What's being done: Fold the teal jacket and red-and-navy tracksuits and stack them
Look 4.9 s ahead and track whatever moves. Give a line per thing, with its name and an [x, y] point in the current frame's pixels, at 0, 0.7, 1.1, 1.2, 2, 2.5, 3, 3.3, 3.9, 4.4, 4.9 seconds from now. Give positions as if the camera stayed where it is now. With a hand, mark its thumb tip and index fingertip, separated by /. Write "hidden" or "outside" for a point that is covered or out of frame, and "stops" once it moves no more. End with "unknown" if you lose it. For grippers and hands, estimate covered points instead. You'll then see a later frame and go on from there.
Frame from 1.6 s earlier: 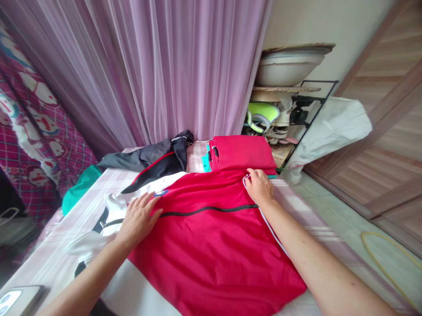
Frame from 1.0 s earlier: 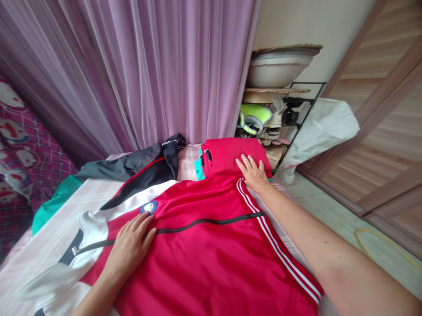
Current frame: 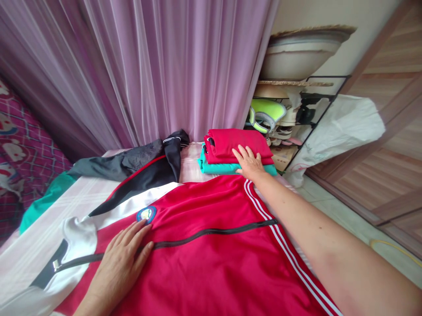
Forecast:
red, white and navy track jacket: [194, 248] [190, 249] [192, 255] [190, 252] [192, 249] [190, 258] [189, 252] [191, 258] [187, 257] [182, 257] [192, 252]
left hand: [149, 244]/[152, 225] [155, 240]/[155, 217] [144, 195]/[144, 189] [155, 191]/[151, 183] [208, 202]/[206, 188] [228, 216]/[227, 198] [261, 254]/[256, 229] [253, 244]/[255, 217] [235, 228]/[237, 219] [245, 236]/[242, 219] [227, 191]/[225, 190]
right hand: [237, 170]/[232, 150] [249, 177]/[249, 172] [270, 231]/[269, 218] [285, 245]/[285, 230] [308, 253]/[302, 249] [276, 226]/[282, 228] [278, 224]/[281, 222] [279, 230]/[270, 224] [286, 230]/[276, 232] [289, 214]/[285, 218] [285, 224]/[282, 225]

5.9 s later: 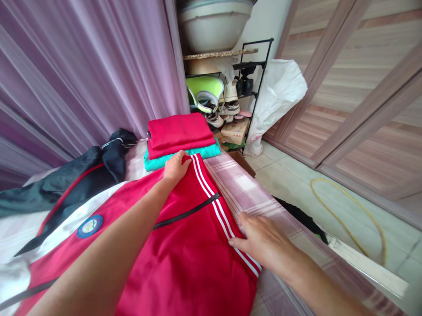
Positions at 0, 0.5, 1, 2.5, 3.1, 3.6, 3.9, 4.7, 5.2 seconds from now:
red, white and navy track jacket: [155, 244] [174, 237] [153, 244] [137, 278] [123, 295] [127, 295] [133, 284] [127, 278] [129, 276]
left hand: [189, 160]/[188, 157] [194, 163]/[192, 160] [129, 215]/[132, 201] outside/[41, 311] outside outside outside outside [1, 299]/[25, 292]
right hand: [231, 237]/[237, 229] [256, 229]/[262, 233] [186, 201]/[179, 187] [217, 238]/[213, 222] [219, 237]/[214, 224] stops

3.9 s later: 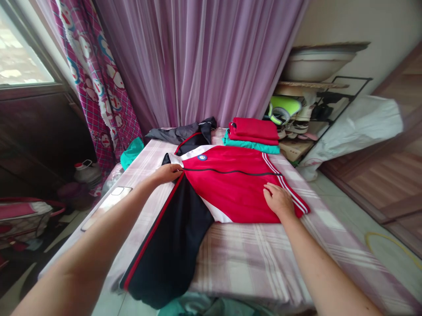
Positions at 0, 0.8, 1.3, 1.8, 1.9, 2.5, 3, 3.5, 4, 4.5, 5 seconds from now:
red, white and navy track jacket: [218, 184] [216, 180] [217, 180] [219, 175] [221, 176] [221, 178] [223, 176] [224, 176] [225, 179] [224, 184] [226, 184]
left hand: [181, 172]/[181, 174] [173, 185]/[168, 188] [190, 156]/[187, 162] [202, 144]/[200, 146] [203, 157]/[200, 156] [189, 190]/[183, 191] [197, 157]/[194, 154] [177, 168]/[174, 171] [170, 190]/[168, 191] [166, 201]/[166, 201] [162, 187]/[162, 185]
right hand: [266, 189]/[262, 185] [265, 189]/[262, 186] [266, 189]/[262, 186] [265, 189]/[262, 185] [266, 188]/[262, 186] [264, 190]/[260, 185] [265, 191]/[260, 185] [249, 209]/[247, 212] [234, 216]/[231, 214] [237, 226]/[235, 226] [241, 215]/[238, 219]

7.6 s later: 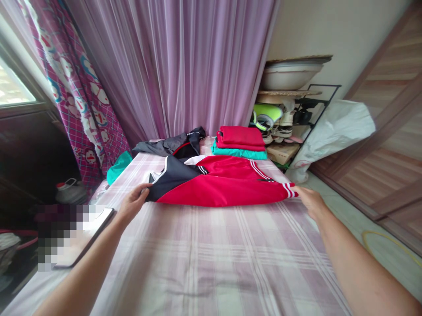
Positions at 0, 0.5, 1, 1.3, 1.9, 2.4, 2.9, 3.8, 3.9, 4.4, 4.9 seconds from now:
red, white and navy track jacket: [214, 182] [216, 187] [213, 189] [214, 192] [213, 203] [208, 202] [214, 199] [211, 201] stops
left hand: [149, 189]/[152, 186] [149, 197]/[154, 194] [172, 213]/[176, 207] [163, 211]/[167, 213] [176, 225]/[181, 219] [175, 226]/[181, 219] [157, 215]/[164, 207] [141, 219]/[144, 215] [149, 222]/[151, 216] [141, 216]/[145, 212] [140, 217]/[147, 213]
right hand: [290, 187]/[287, 188] [286, 197]/[287, 202] [278, 213]/[265, 202] [281, 213]/[267, 211] [226, 184]/[224, 183] [206, 171]/[207, 170] [273, 182]/[269, 175] [231, 205]/[220, 197] [239, 203]/[229, 196] [277, 200]/[265, 195] [285, 195]/[273, 192]

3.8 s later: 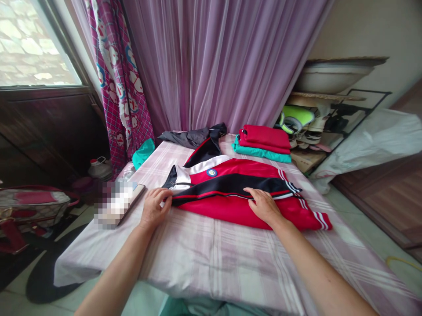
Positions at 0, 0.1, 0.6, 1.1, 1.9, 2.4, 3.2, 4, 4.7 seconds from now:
left hand: [171, 196]/[173, 194] [177, 200]/[178, 196] [169, 194]/[172, 192] [168, 195]/[172, 193] [172, 198]/[178, 196] [216, 203]/[217, 191] [215, 204]/[216, 190] [217, 202]/[210, 189] [217, 202]/[209, 188]
right hand: [252, 199]/[242, 190] [260, 199]/[250, 191] [302, 200]/[289, 195] [313, 196]/[300, 193] [309, 215]/[292, 208] [234, 198]/[231, 194] [219, 174]/[220, 180] [218, 184]/[213, 184] [281, 204]/[274, 195]

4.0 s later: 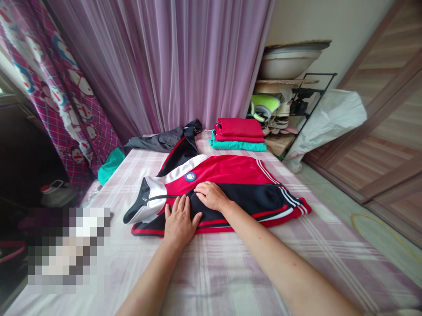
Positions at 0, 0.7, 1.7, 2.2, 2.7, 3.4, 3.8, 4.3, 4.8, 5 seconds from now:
red, white and navy track jacket: [214, 190] [211, 193] [214, 194] [216, 195] [217, 194] [218, 192] [218, 191] [217, 191] [208, 193] [205, 193]
left hand: [199, 212]/[190, 197] [198, 211]/[189, 196] [166, 212]/[161, 211] [189, 218]/[187, 205] [163, 207]/[165, 202] [153, 197]/[148, 201] [153, 201]/[149, 200] [148, 195]/[145, 194] [148, 189]/[142, 186] [147, 179]/[144, 170]
right hand: [198, 190]/[193, 191] [263, 197]/[255, 189] [277, 200]/[271, 195] [243, 208]/[238, 198] [255, 206]/[251, 197] [255, 206]/[251, 198] [255, 206]/[250, 198] [253, 207]/[247, 201] stops

